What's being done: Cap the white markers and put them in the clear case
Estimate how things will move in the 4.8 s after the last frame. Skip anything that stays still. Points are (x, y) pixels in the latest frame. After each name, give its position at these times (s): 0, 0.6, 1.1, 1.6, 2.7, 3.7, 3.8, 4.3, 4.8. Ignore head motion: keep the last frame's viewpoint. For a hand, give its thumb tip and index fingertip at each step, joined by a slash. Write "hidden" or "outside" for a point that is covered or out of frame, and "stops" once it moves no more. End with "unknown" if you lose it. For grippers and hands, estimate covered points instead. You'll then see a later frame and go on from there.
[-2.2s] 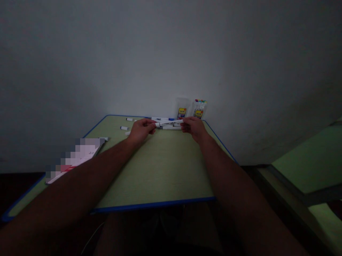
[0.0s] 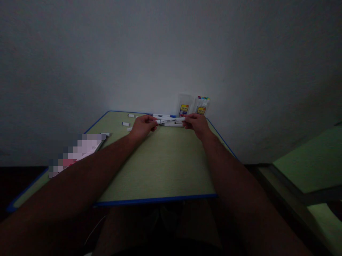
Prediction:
white marker: (171, 120) (171, 120) (171, 119) (171, 119) (170, 125) (170, 127) stops
left hand: (158, 123)/(157, 121) (158, 123)/(158, 122) (158, 121)/(158, 121) (157, 121)/(157, 120) (160, 128)/(161, 129) (162, 129)/(162, 133) stops
right hand: (184, 119)/(184, 118) (184, 119)/(185, 118) (184, 118)/(186, 118) (184, 118)/(186, 117) (181, 125)/(180, 126) (179, 126)/(180, 131) stops

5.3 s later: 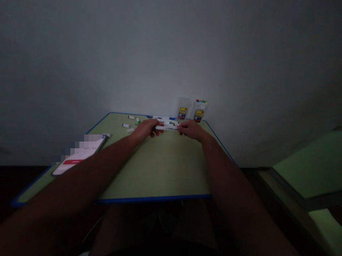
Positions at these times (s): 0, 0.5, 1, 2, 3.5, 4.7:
white marker: (167, 128) (168, 125) (168, 122) (172, 123) (197, 106) (210, 89)
left hand: (160, 122)/(164, 127) (157, 123)/(159, 123) (155, 122)/(157, 122) (159, 132)/(162, 127) (166, 138)/(166, 133) (166, 139)/(167, 133)
right hand: (178, 128)/(181, 134) (178, 121)/(179, 129) (181, 120)/(181, 122) (185, 117)/(185, 118) (209, 95)/(210, 93) (219, 78)/(220, 76)

